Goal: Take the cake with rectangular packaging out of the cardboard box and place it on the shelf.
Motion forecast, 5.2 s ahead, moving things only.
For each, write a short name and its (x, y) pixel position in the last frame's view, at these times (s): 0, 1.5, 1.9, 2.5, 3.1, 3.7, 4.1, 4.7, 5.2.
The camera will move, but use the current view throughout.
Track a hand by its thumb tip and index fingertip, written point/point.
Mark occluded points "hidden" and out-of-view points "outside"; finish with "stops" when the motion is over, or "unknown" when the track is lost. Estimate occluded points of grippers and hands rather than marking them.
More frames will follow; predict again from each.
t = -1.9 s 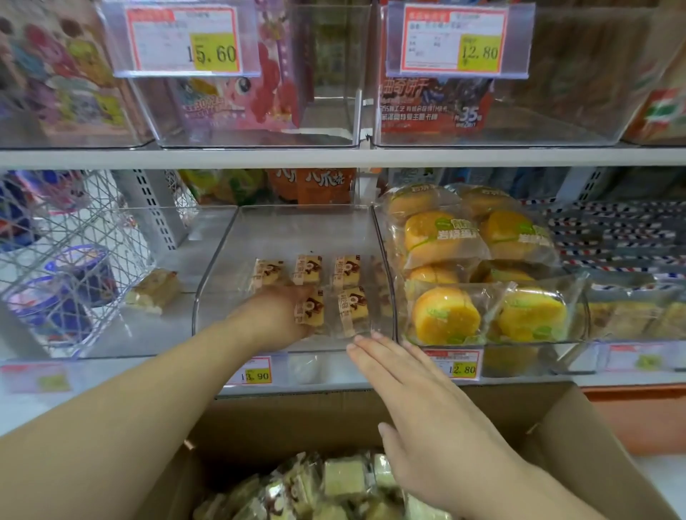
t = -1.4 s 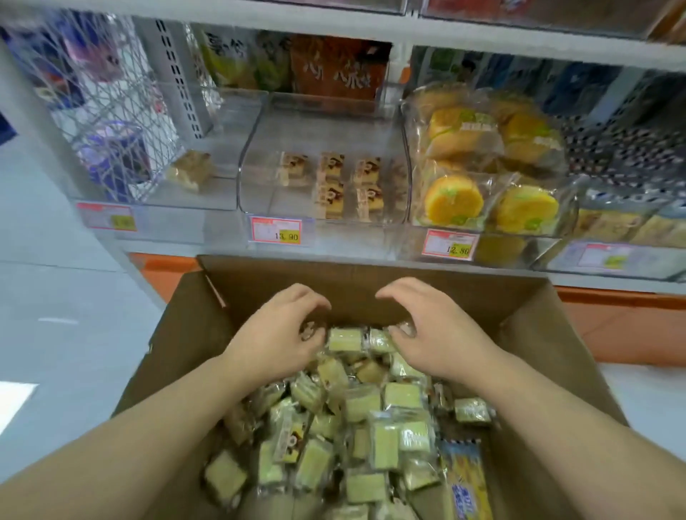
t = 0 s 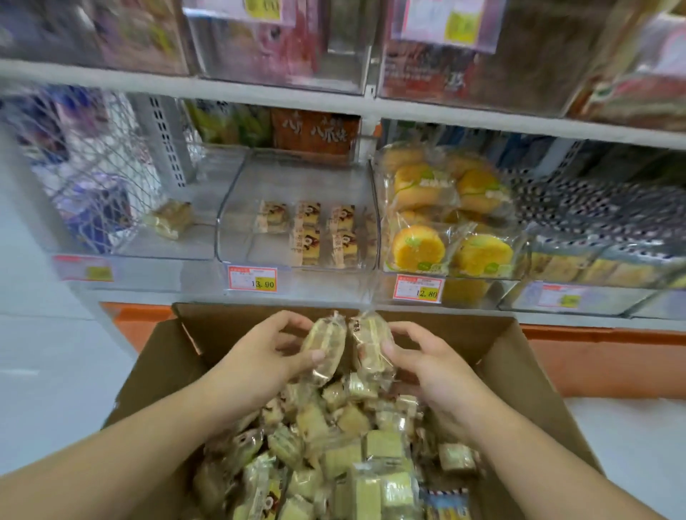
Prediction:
small wrapped rectangular yellow cake: (372, 345) (294, 304) (273, 246) (259, 235) (251, 230) (209, 214) stops
small wrapped rectangular yellow cake: (325, 347) (239, 304) (174, 274) (161, 268) (188, 264) (250, 209) (249, 247) stops
left hand: (324, 357)/(316, 332) (279, 328)/(265, 303) (219, 286)/(193, 273) (202, 275)/(179, 267) (207, 266)/(195, 261) (208, 234)/(192, 192) (221, 247)/(204, 195) stops
right hand: (380, 348)/(374, 334) (291, 353)/(288, 247) (263, 285)/(275, 223) (247, 256)/(260, 224) (251, 232)/(250, 202) (261, 231)/(259, 187) (254, 264)/(252, 240) (261, 266)/(255, 249) (250, 248)/(250, 234)

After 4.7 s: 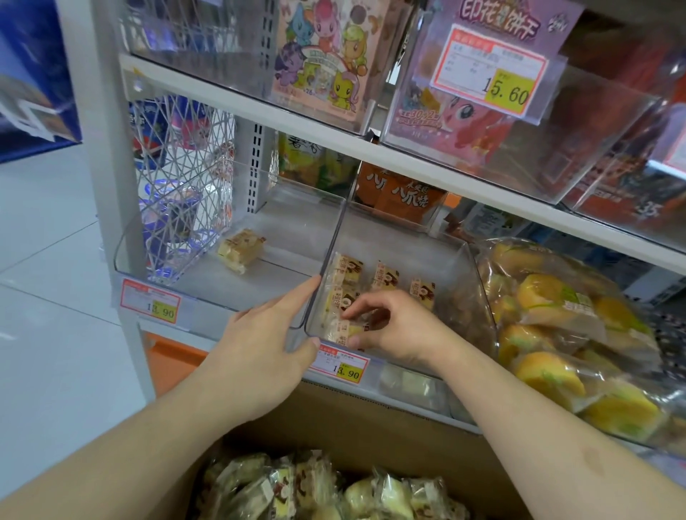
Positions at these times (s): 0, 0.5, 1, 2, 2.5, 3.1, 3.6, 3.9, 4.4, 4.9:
left hand: (323, 327)/(320, 258) (322, 326)/(321, 255) (322, 329)/(321, 255) (322, 330)/(320, 254) (321, 332)/(319, 255) (321, 333)/(318, 256) (319, 333)/(318, 255) (318, 334)/(318, 256) (325, 370)/(333, 292) outside/(327, 468)
right hand: (344, 345)/(342, 323) (332, 317)/(334, 299) (332, 331)/(332, 313) (333, 321)/(330, 306) (331, 329)/(327, 307) (337, 302)/(336, 276) (330, 309)/(335, 277) (330, 311)/(331, 281) (380, 332)/(372, 295) outside

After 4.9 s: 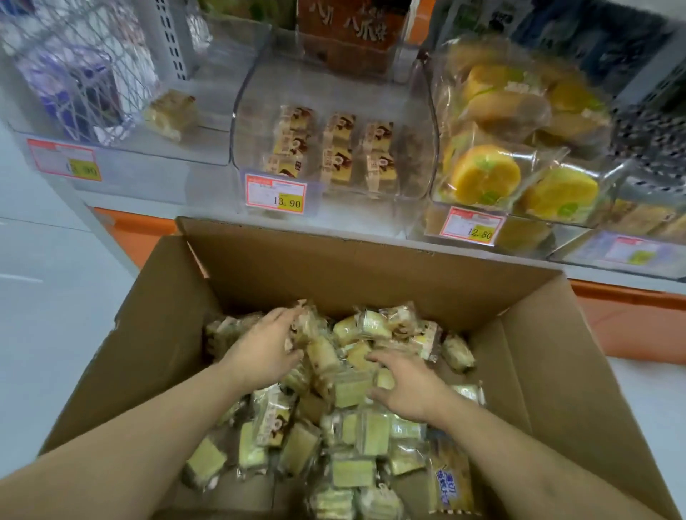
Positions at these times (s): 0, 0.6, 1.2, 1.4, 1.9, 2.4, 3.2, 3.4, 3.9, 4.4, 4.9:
small wrapped rectangular yellow cake: (305, 324) (312, 330) (343, 280) (338, 276) (319, 229) (330, 231) (335, 203) (351, 197) (351, 221) (366, 191) (381, 218)
small wrapped rectangular yellow cake: (350, 386) (354, 376) (411, 293) (444, 274) (399, 238) (398, 257) (451, 222) (458, 221) (448, 241) (472, 220) (457, 234)
left hand: (305, 350)/(303, 303) (309, 338)/(311, 316) (349, 234)/(326, 262) (332, 217)/(309, 252) (383, 235)/(343, 213) (381, 239)/(347, 213) (339, 230)/(300, 201) (332, 199)/(333, 194) (372, 277)/(332, 204) (374, 252)/(355, 152) (356, 230)/(359, 209)
right hand: (366, 388)/(365, 351) (348, 386)/(358, 372) (415, 273)/(413, 276) (441, 249)/(446, 241) (395, 282)/(394, 194) (427, 281)/(377, 216) (419, 270)/(456, 184) (424, 271)/(458, 187) (412, 286)/(437, 204) (440, 264)/(466, 189) (421, 282)/(441, 195)

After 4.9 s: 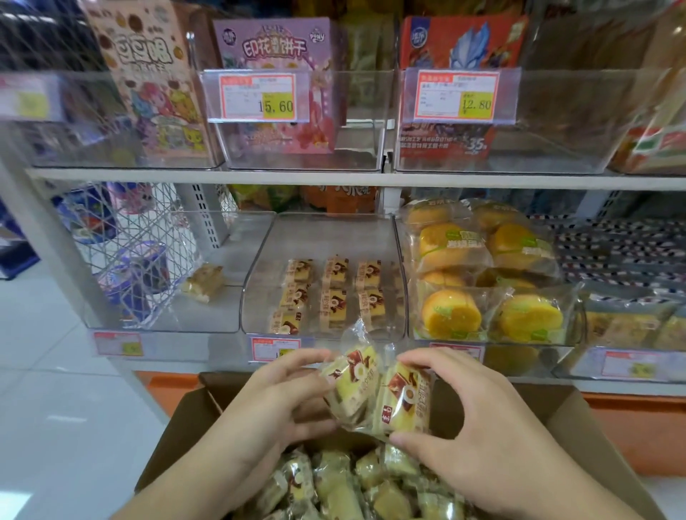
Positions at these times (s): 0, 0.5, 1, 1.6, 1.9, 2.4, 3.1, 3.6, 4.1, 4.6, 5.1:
small wrapped rectangular yellow cake: (352, 377) (350, 341) (366, 303) (371, 327) (371, 327) (370, 333) (370, 335) (370, 328) stops
small wrapped rectangular yellow cake: (404, 399) (408, 395) (435, 371) (437, 367) (436, 366) (437, 369) (432, 370) (370, 360) (322, 349) (319, 294) (323, 318)
left hand: (333, 388)/(338, 366) (333, 348)/(322, 325) (362, 277)/(370, 272) (374, 312)/(379, 305) (380, 324)/(378, 309) (381, 323)/(387, 312) (377, 331)/(383, 320) (361, 404)/(352, 378) (326, 362)/(311, 335) (289, 304)/(282, 266) (255, 311)/(235, 257)
right hand: (384, 445)/(394, 356) (392, 434)/(402, 348) (427, 402)/(437, 333) (426, 397)/(438, 333) (425, 397)/(437, 334) (426, 398)/(437, 336) (420, 401)/(433, 335) (343, 388)/(365, 306) (340, 340)/(325, 348) (310, 308)/(314, 268) (306, 327)/(317, 303)

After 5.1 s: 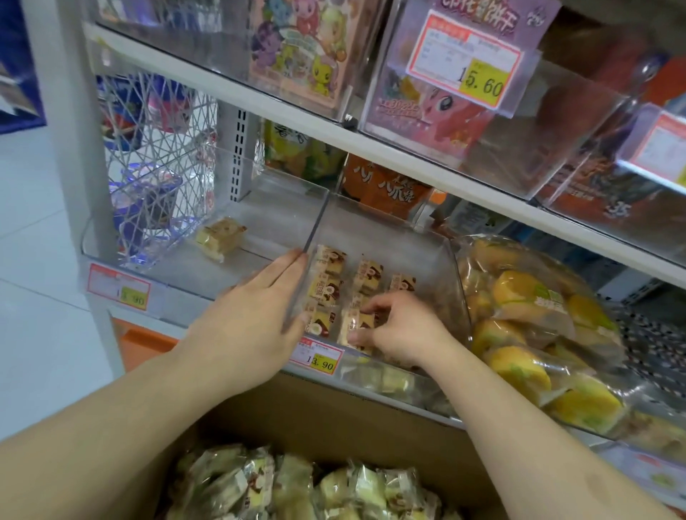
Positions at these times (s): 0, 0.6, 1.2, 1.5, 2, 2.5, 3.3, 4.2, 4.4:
small wrapped rectangular yellow cake: hidden hidden hidden hidden (403, 492) (403, 492) (383, 499) (480, 504) (491, 450)
small wrapped rectangular yellow cake: hidden hidden hidden hidden hidden hidden (248, 462) (402, 481) (398, 469)
left hand: (312, 304)/(306, 233) (314, 310)/(306, 235) (315, 311)/(308, 236) (313, 311)/(308, 237) (303, 344)/(313, 270) (257, 509)/(264, 449) (256, 473)/(259, 447) (418, 444)/(410, 457) (423, 403)/(409, 435)
right hand: (346, 334)/(358, 308) (352, 324)/(357, 298) (350, 340)/(349, 321) (345, 342)/(353, 291) (379, 326)/(373, 303) outside/(422, 482) (390, 490)/(387, 493) (554, 476)/(502, 474) (552, 452)/(503, 432)

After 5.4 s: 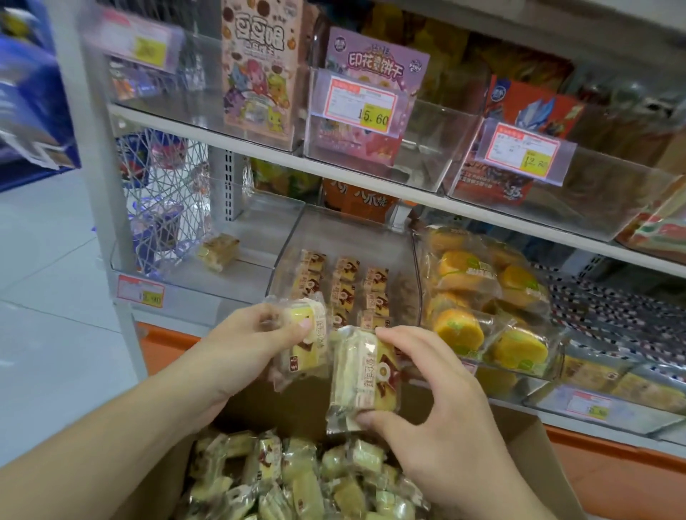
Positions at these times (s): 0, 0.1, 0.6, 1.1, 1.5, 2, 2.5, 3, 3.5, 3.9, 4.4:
small wrapped rectangular yellow cake: (367, 375) (356, 337) (315, 248) (314, 250) (314, 250) (314, 250) (314, 250) (314, 250) (314, 250) (314, 250) hidden
small wrapped rectangular yellow cake: (301, 339) (282, 323) (250, 296) (273, 296) (316, 295) (315, 298) (333, 277) (344, 259) (344, 263) (344, 263) hidden
left hand: (308, 325)/(301, 329) (293, 309)/(277, 298) (252, 282)/(243, 272) (269, 279)/(255, 271) (317, 324)/(304, 296) (311, 301)/(299, 286) (301, 276)/(296, 244) (282, 283)/(278, 239) (280, 326)/(286, 277) (308, 492)/(314, 455) outside/(322, 461)
right hand: (358, 419)/(372, 335) (344, 372)/(363, 302) (304, 258)/(316, 237) (307, 289)/(291, 246) (296, 331)/(322, 261) (298, 329)/(333, 300) (322, 298)/(334, 246) (339, 269)/(343, 240) (330, 326)/(328, 281) outside/(359, 484) outside

